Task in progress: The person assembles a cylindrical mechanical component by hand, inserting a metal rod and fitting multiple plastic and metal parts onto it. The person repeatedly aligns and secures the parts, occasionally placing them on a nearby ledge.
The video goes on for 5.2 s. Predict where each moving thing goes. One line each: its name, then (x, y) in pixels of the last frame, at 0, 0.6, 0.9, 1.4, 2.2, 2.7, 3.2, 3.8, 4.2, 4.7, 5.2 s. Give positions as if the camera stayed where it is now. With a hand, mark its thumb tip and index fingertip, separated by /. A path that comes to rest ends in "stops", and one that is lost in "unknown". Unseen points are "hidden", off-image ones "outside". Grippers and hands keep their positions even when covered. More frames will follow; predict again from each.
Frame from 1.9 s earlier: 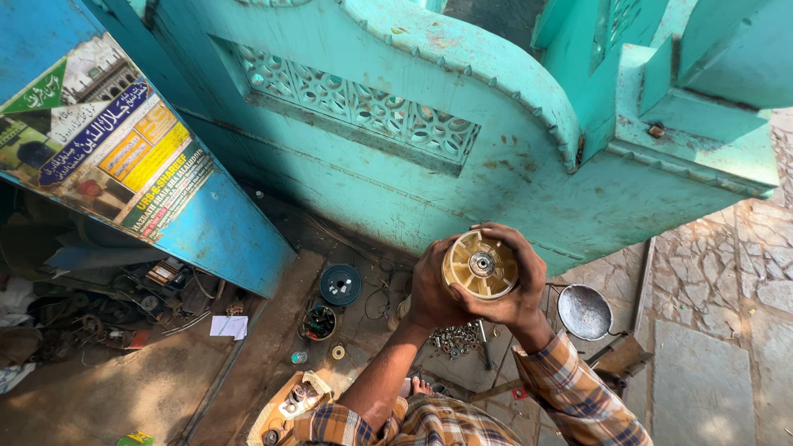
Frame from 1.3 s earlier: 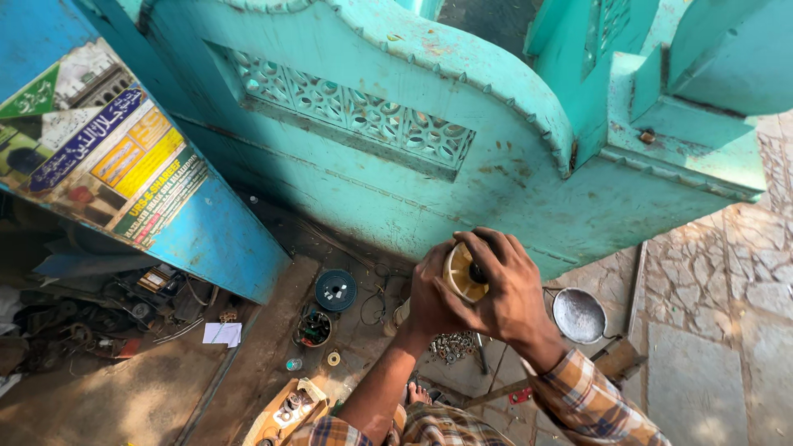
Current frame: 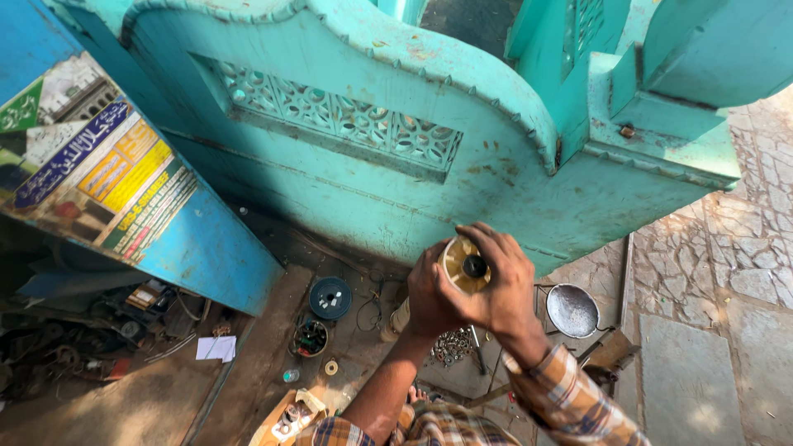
long cylindrical pump stack with metal shaft: (399, 318) (404, 317) (400, 316) (400, 316) (406, 314) (409, 321) (407, 326) (441, 293) stops
yellowish spoked plastic wheel: (468, 265) (470, 263) (465, 257) (470, 263) (476, 250) (482, 253) (525, 244) (542, 289) (538, 315) (510, 343) (485, 358)
short metal sleeve bushing: hidden hidden hidden hidden hidden hidden hidden (542, 289) (532, 310) (512, 346) (486, 360)
left hand: (486, 283)/(459, 242) (486, 272)/(458, 236) (488, 279)/(466, 240) (490, 285)/(459, 238) (503, 275)/(458, 236) (497, 269)/(457, 237) (510, 283)/(449, 230) (495, 299)/(438, 252) (544, 366)/(529, 316) (489, 342)/(499, 335) (480, 357)/(482, 350)
right hand: (439, 268)/(462, 224) (442, 271)/(456, 232) (432, 269)/(475, 217) (445, 284)/(461, 231) (445, 257)/(466, 215) (452, 265)/(462, 208) (524, 231)/(512, 198) (586, 263)/(521, 253) (574, 295)/(519, 279) (554, 342)/(513, 327) (502, 365)/(489, 348)

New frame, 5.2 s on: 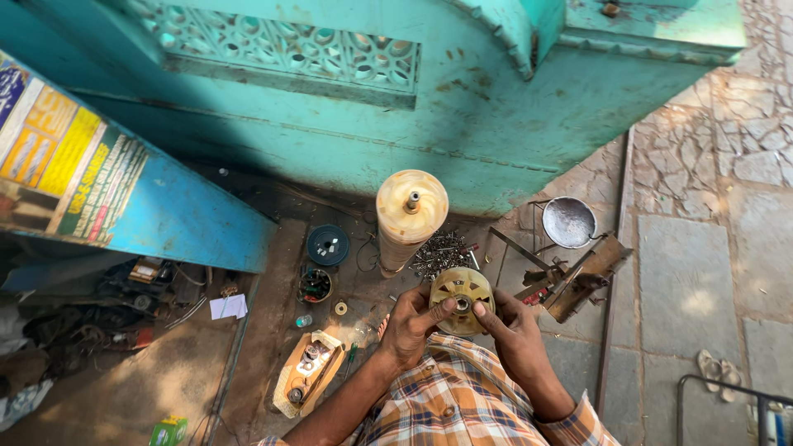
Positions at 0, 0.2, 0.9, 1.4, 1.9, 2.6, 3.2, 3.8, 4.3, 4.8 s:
yellowish spoked plastic wheel: (461, 301) (455, 314) (442, 329) (439, 303) (445, 311) (443, 308) (443, 314) (443, 313) (428, 316) (438, 328)
flat metal washer: hidden hidden hidden hidden (441, 316) (392, 314) hidden hidden hidden hidden
short metal sleeve bushing: (462, 304) (454, 319) (442, 334) (437, 311) (439, 310) (442, 308) (437, 314) hidden hidden hidden
left hand: (451, 303)/(458, 293) (445, 315)/(453, 312) (430, 327)/(443, 325) (422, 310)/(407, 287) (439, 324)/(435, 304) (401, 318)/(409, 297) (438, 321)/(432, 307) (431, 314)/(428, 302) (405, 313)/(431, 300) (422, 330)/(439, 309)
right hand: (478, 307)/(467, 290) (464, 329)/(457, 306) (451, 343)/(440, 323) (441, 327)/(445, 303) (447, 331)/(443, 314) (455, 326)/(442, 310) (449, 338)/(441, 316) (456, 344)/(446, 315) (444, 325)/(450, 297) (448, 332)/(446, 301)

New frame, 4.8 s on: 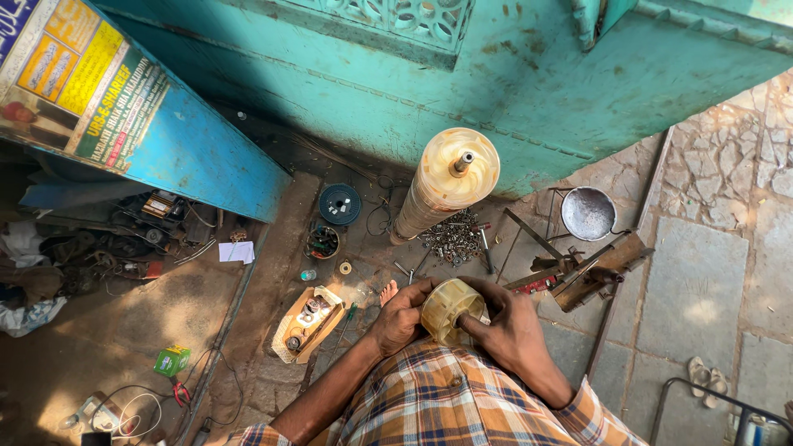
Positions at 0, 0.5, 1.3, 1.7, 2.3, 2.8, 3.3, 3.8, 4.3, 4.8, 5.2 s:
yellowish spoked plastic wheel: (452, 311) (451, 313) (452, 324) (452, 320) (451, 301) (413, 283) (404, 284) (403, 281) (401, 280) stops
flat metal washer: hidden hidden hidden hidden hidden (486, 290) (501, 267) (476, 155) (464, 160) (460, 158) (454, 165)
left hand: (435, 310)/(454, 291) (431, 313)/(453, 291) (437, 313)/(461, 309) (414, 289)/(427, 311) (431, 305)/(440, 313) (380, 282)/(408, 300) (372, 286)/(398, 297) (371, 285)/(398, 298) (369, 284)/(395, 304) (366, 283)/(392, 305) (365, 282)/(389, 303)
right hand: (463, 316)/(464, 284) (459, 318)/(461, 284) (462, 331)/(458, 286) (463, 328)/(462, 285) (473, 307)/(478, 280) (516, 250)/(464, 252) (497, 269)/(490, 249) (484, 164)/(484, 135) (476, 153)/(472, 139) (475, 152)/(476, 143) (470, 163)/(470, 146)

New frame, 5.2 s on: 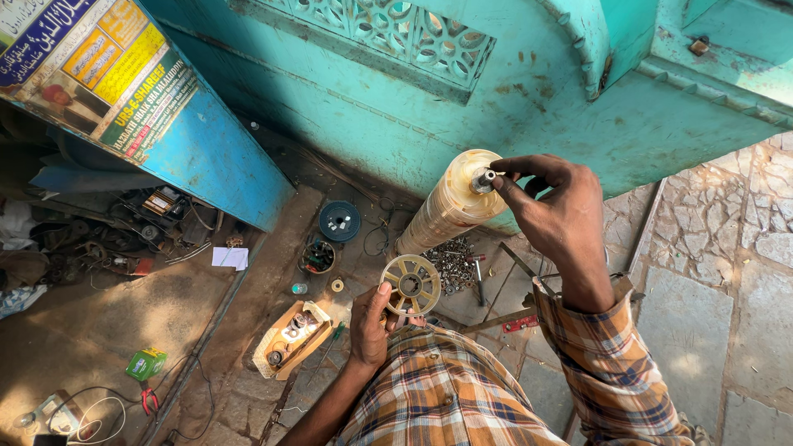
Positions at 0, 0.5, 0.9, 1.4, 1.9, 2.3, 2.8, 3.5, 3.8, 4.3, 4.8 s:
yellowish spoked plastic wheel: (410, 285) (404, 286) (397, 286) (383, 278) (374, 276) (379, 275) (400, 286) (457, 265) (471, 256) (481, 279) (552, 248)
flat metal washer: (482, 182) (475, 188) (478, 187) (480, 176) (493, 167) (491, 170) (490, 181) (497, 176) (518, 198) hidden hidden
short metal sleeve bushing: hidden hidden hidden hidden hidden hidden (383, 320) (431, 300) (451, 296) hidden hidden
left hand: (381, 285)/(401, 309) (379, 285)/(401, 307) (378, 287)/(396, 305) (372, 282)/(393, 301) (362, 284)/(385, 296) (364, 283)/(388, 301) (373, 290)/(396, 299) (438, 275)/(438, 295) (452, 265)/(468, 281) (456, 277)/(468, 298) (466, 262)/(469, 272)
right hand: (497, 181)/(498, 166) (476, 199)/(486, 174) (483, 200)/(498, 178) (490, 188)/(496, 163) (509, 176)/(513, 163) (506, 192)/(503, 169) (503, 194)/(497, 161) (512, 192)/(501, 157) (527, 228)/(523, 188) (491, 311)/(513, 263) (567, 244)/(529, 210)

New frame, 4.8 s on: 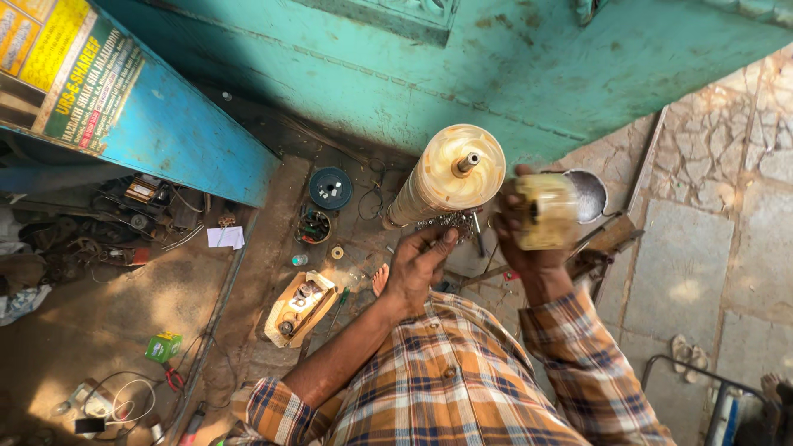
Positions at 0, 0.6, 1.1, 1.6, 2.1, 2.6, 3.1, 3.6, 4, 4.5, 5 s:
long cylindrical pump stack with metal shaft: (423, 198) (445, 218) (444, 201) (422, 187) (426, 208) (406, 181) (435, 138) (395, 171) (402, 191) (409, 191) (410, 213)
yellowish spoked plastic wheel: (545, 212) (531, 205) (522, 187) (501, 175) (679, 62) (682, 5) outside outside stops
cream plastic diffuser cap: (462, 165) (471, 176) (473, 157) (445, 148) (414, 193) (399, 152) (448, 61) (392, 134) (478, 124) (481, 105) (485, 98)
left hand: (452, 233)/(458, 242) (432, 236)/(406, 194) (486, 223)/(429, 126) (469, 190)/(423, 137) (457, 166)/(409, 119) (491, 147)/(448, 88) (479, 156)/(444, 90) (456, 181)/(401, 129) (458, 188)/(401, 136) (389, 124)/(405, 125) (415, 138)/(411, 114)
right hand: (562, 203)/(518, 169) (535, 190)/(503, 170) (517, 176)/(484, 159) (494, 168)/(464, 149) (694, 76)/(681, 82) (688, 24)/(693, 26) (431, 186)/(459, 41) (408, 175)/(457, 80) (584, 107)/(484, 71) (524, 103)/(485, 83) (473, 84)/(510, 76)

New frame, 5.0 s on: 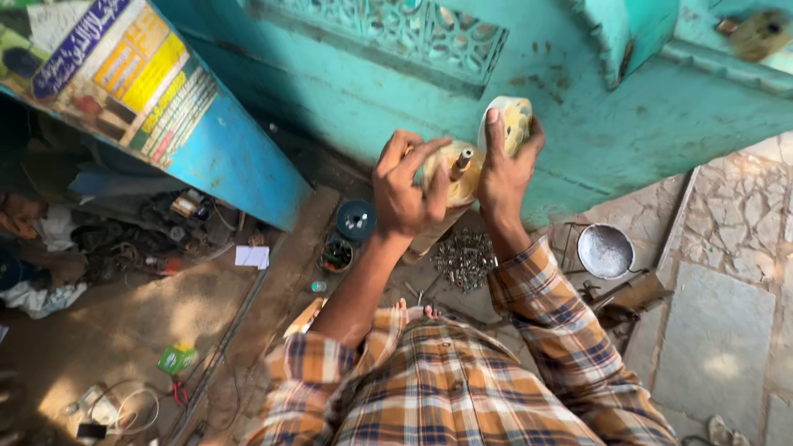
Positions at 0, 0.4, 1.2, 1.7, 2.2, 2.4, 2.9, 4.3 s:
cream plastic diffuser cap: (507, 126) (502, 121) (503, 119) (484, 159) (462, 163) stops
small white plastic piece: hidden hidden hidden (434, 118) (414, 114) (421, 110) (448, 116) hidden
left hand: (444, 156)/(442, 137) (469, 169)/(461, 143) (466, 168)/(463, 143) (423, 119)/(434, 118) (398, 113)/(411, 117) (410, 108)/(418, 112) (444, 110)/(435, 119) (451, 131)/(441, 136)
right hand: (496, 117)/(529, 112) (489, 112)/(528, 107) (493, 114)/(528, 108) (453, 175)/(523, 117) (432, 195)/(466, 119) (434, 203)/(456, 122) (441, 213)/(456, 125) (481, 118)/(461, 134)

